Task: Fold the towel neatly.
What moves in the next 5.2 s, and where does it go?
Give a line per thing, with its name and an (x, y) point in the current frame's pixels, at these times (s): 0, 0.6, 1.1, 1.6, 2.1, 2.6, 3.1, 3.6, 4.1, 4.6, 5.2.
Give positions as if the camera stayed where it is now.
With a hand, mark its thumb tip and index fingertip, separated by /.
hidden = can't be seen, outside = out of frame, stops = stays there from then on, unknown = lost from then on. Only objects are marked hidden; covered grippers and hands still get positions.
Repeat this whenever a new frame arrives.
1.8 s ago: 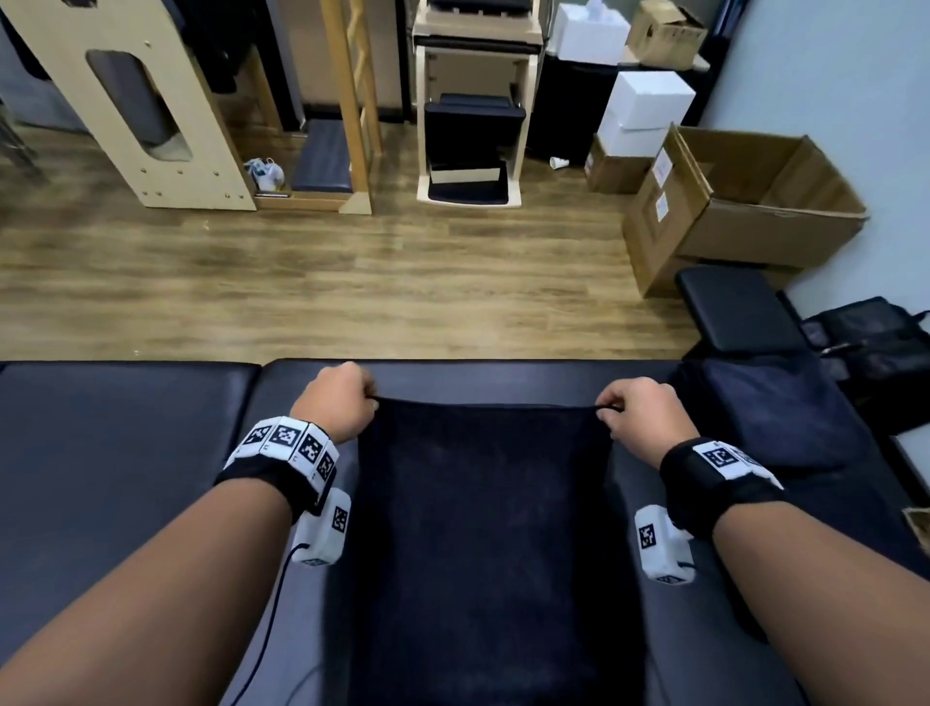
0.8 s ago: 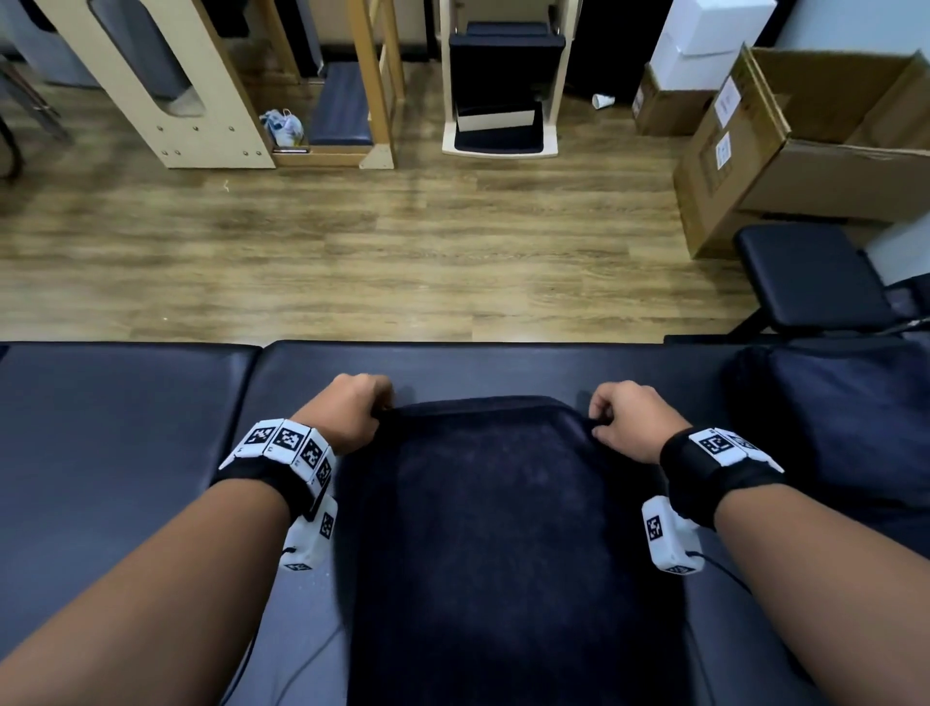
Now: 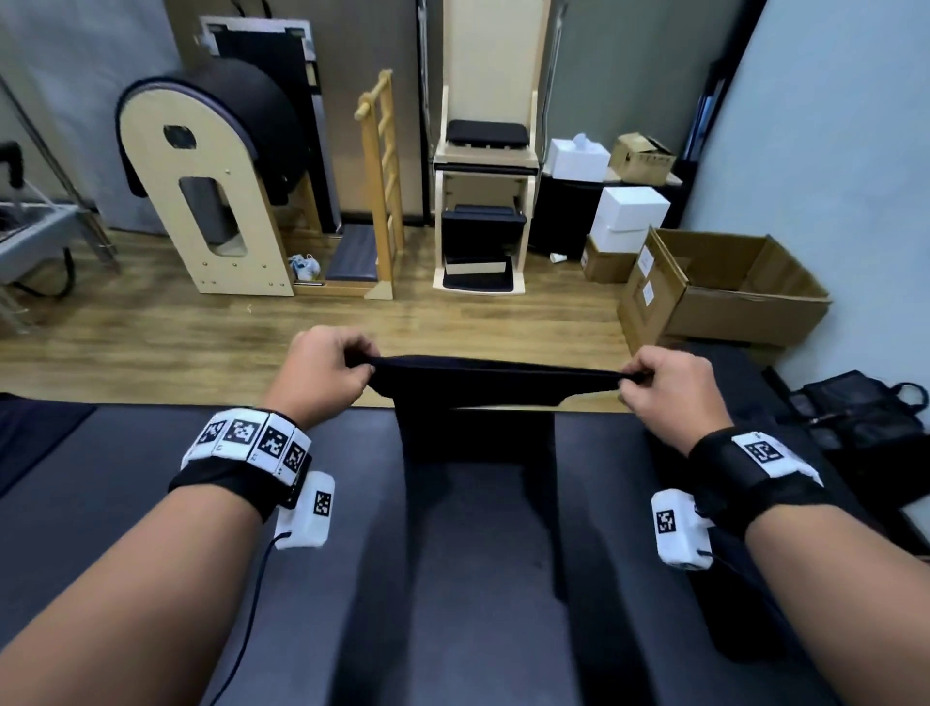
dark navy towel with logo: (487, 381) (509, 597) (508, 619) (500, 599) (495, 608) (520, 657) (528, 655) (539, 602) (542, 565) (539, 567) (555, 611)
left hand: (364, 372)/(377, 367) outside (400, 610)/(405, 611) (406, 540)/(417, 530) (399, 572)/(407, 574) outside outside (483, 673)/(485, 644) (531, 522)/(515, 483) (513, 539)/(494, 511) (535, 604)/(510, 597)
right hand: (627, 387)/(623, 384) (666, 692)/(651, 690) (637, 592)/(631, 597) (593, 531)/(590, 516) (564, 581)/(559, 559) (550, 687)/(549, 663) outside (571, 695)/(570, 675) (597, 542)/(609, 524) (581, 570)/(604, 540) (610, 610)/(613, 607)

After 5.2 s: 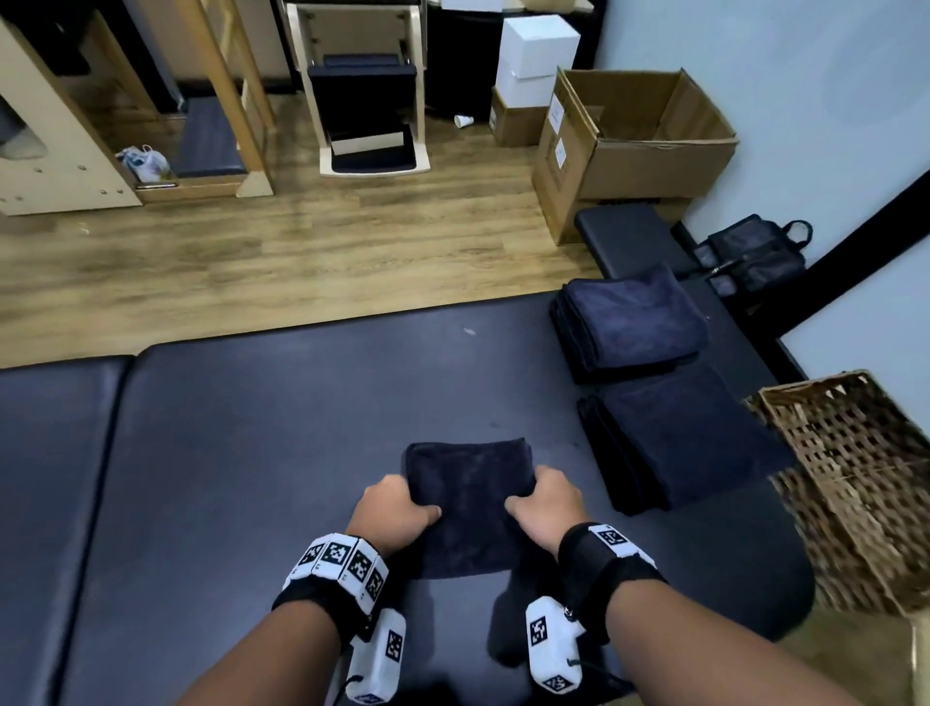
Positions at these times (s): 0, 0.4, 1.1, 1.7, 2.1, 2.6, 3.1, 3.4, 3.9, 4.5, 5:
dark navy towel with logo: (468, 507) (568, 592) (689, 563) (697, 538) stops
left hand: (439, 513)/(414, 511) (569, 624)/(529, 617) (741, 632)/(696, 585) outside outside outside outside outside outside outside outside
right hand: (514, 502)/(518, 497) (642, 597)/(640, 580) (783, 602)/(767, 546) (719, 655)/(689, 592) outside outside outside outside outside outside outside

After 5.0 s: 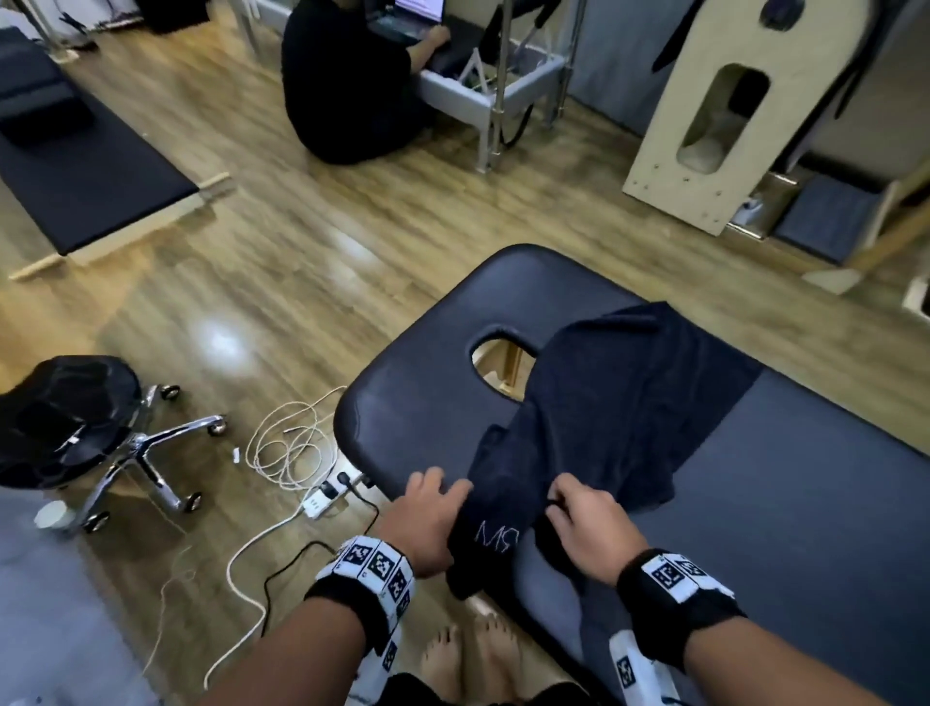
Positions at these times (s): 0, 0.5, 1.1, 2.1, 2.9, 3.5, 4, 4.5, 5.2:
dark navy towel with logo: (610, 415) (624, 445) (629, 435) (822, 587) (803, 526) outside outside outside outside
left hand: (448, 554)/(465, 494) (536, 515)/(526, 514) (704, 554)/(688, 535) outside outside outside outside outside outside
right hand: (551, 507)/(558, 511) (643, 537)/(650, 540) (739, 587)/(767, 604) outside outside unknown

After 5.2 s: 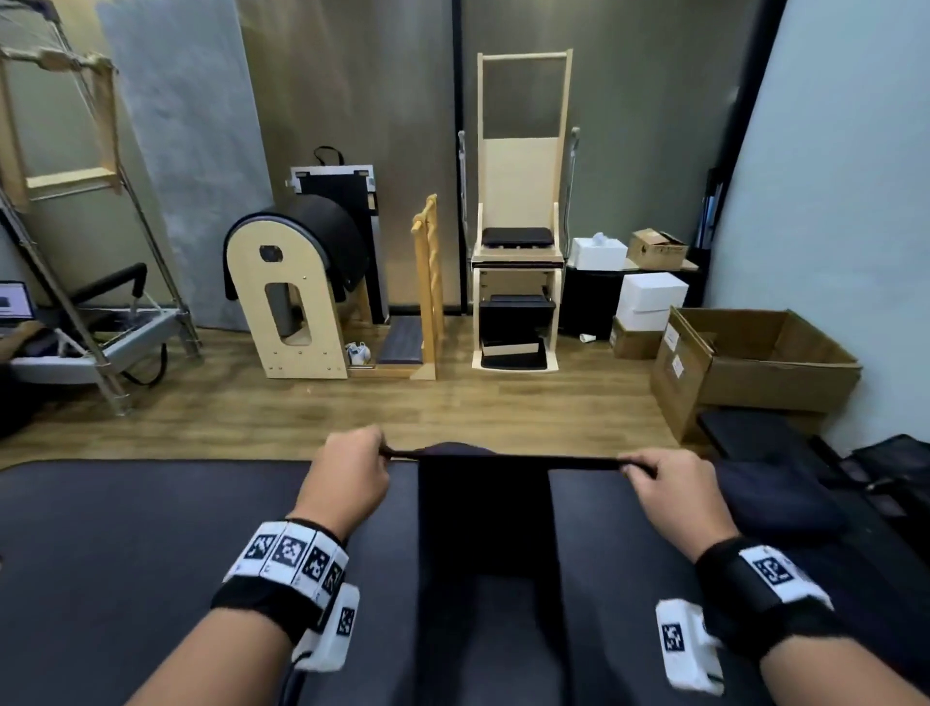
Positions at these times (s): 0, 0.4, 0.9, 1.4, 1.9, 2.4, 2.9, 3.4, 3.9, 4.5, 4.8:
dark navy towel with logo: (487, 463) (542, 622) outside (532, 637) (524, 601) (532, 600) (528, 588) (521, 408) (524, 581) (528, 649) (518, 615)
left hand: (374, 465)/(381, 466) (408, 685)/(401, 692) outside (441, 525)/(436, 530) (440, 495)/(439, 500) (443, 512)/(444, 510) (440, 497)/(445, 490) (424, 415)/(421, 411) (417, 667)/(417, 665) (420, 662)/(421, 663) (421, 574)/(422, 573)
right hand: (628, 475)/(619, 466) outside outside (645, 550)/(641, 548) (609, 501)/(605, 503) (592, 513)/(589, 515) (603, 495)/(590, 498) (629, 420)/(613, 416) (655, 657)/(631, 654) (655, 661)/(645, 662) (611, 562)/(604, 550)

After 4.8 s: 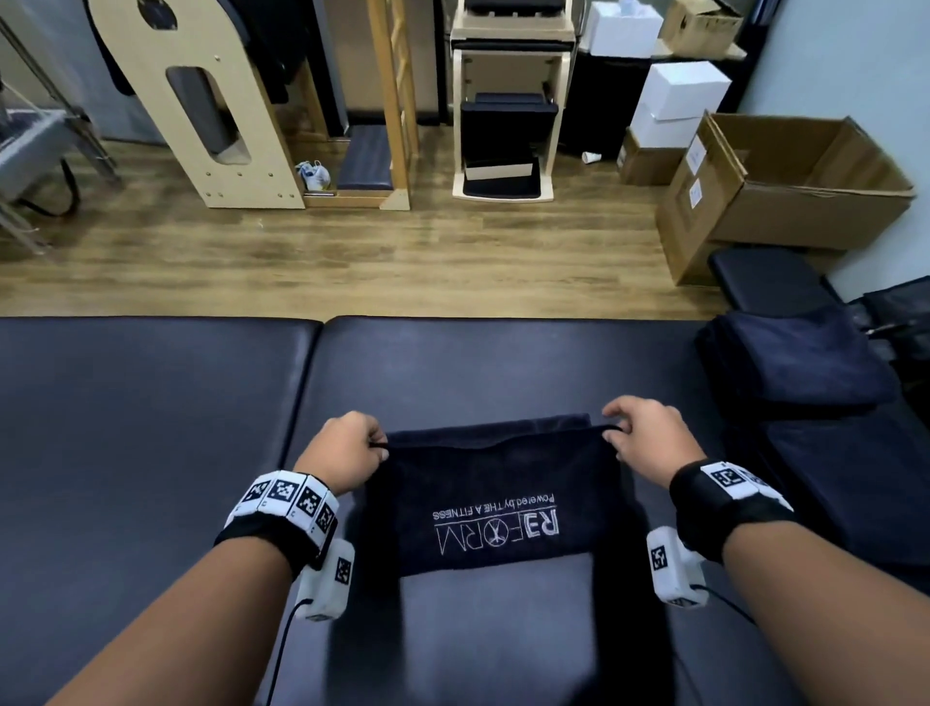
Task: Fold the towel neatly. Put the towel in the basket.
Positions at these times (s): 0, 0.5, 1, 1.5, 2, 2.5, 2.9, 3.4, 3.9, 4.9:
dark navy towel with logo: (494, 495) (489, 482) (518, 522) (548, 565) (552, 555) (550, 493) (546, 471) (541, 469) (538, 476) outside
left hand: (379, 454)/(379, 454) (396, 457)/(404, 444) (439, 574)/(424, 560) (469, 674)/(472, 653) outside/(452, 675) (494, 491)/(508, 480) (510, 436)/(494, 414) (522, 446)/(492, 445) (525, 461)/(496, 463) outside
right hand: (607, 436)/(600, 422) (566, 473)/(563, 453) (538, 544)/(530, 522) (609, 686)/(583, 649) outside/(588, 674) (605, 518)/(603, 495) (596, 452)/(619, 440) (590, 440)/(609, 472) (573, 471)/(600, 489) outside

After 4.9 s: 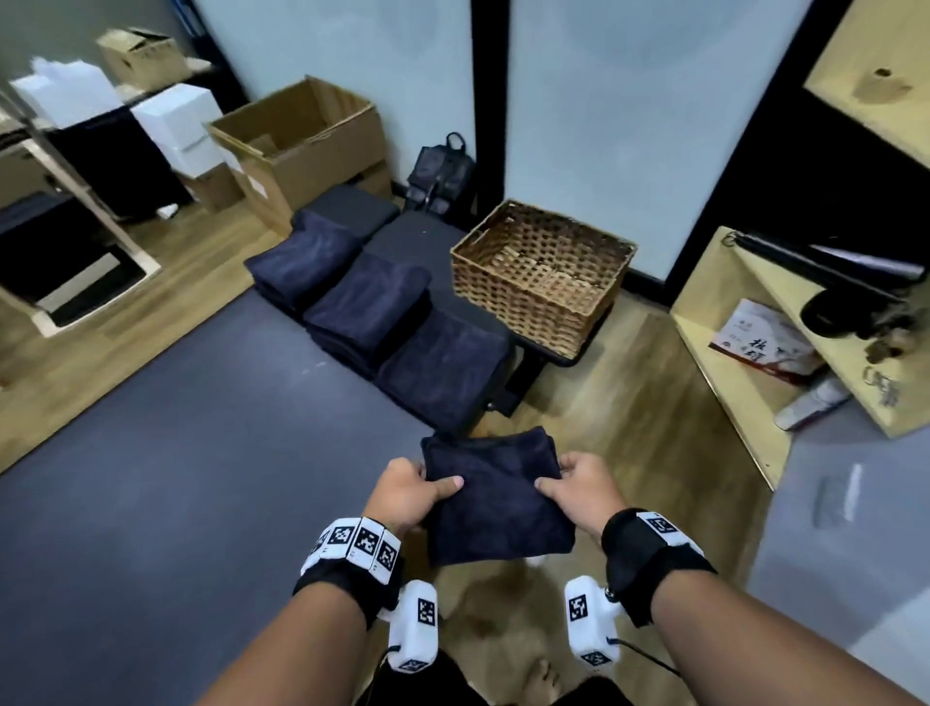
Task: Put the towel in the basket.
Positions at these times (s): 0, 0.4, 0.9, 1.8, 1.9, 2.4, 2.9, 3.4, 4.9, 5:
dark navy towel with logo: (443, 368) (443, 368) (443, 368) hidden hidden hidden hidden hidden (497, 318) (509, 305)
dark navy towel with logo: (496, 495) (585, 400) (609, 284) (534, 254) (530, 261) (534, 260) (528, 269) (521, 269) stops
left hand: (458, 483)/(440, 495) (563, 380)/(534, 386) (586, 259)/(581, 260) (516, 234)/(509, 236) (509, 239)/(505, 242) (523, 247)/(518, 237) (521, 266)/(517, 258) (521, 229)/(517, 235) (471, 319)/(453, 331) (481, 307)/(463, 317)
right hand: (534, 488)/(536, 483) (630, 401)/(633, 391) (648, 273)/(653, 264) (561, 253)/(562, 252) (549, 260)/(549, 263) (547, 266)/(553, 268) (543, 282)/(540, 271) (560, 254)/(559, 258) (519, 298)/(522, 300) (532, 291)/(535, 293)

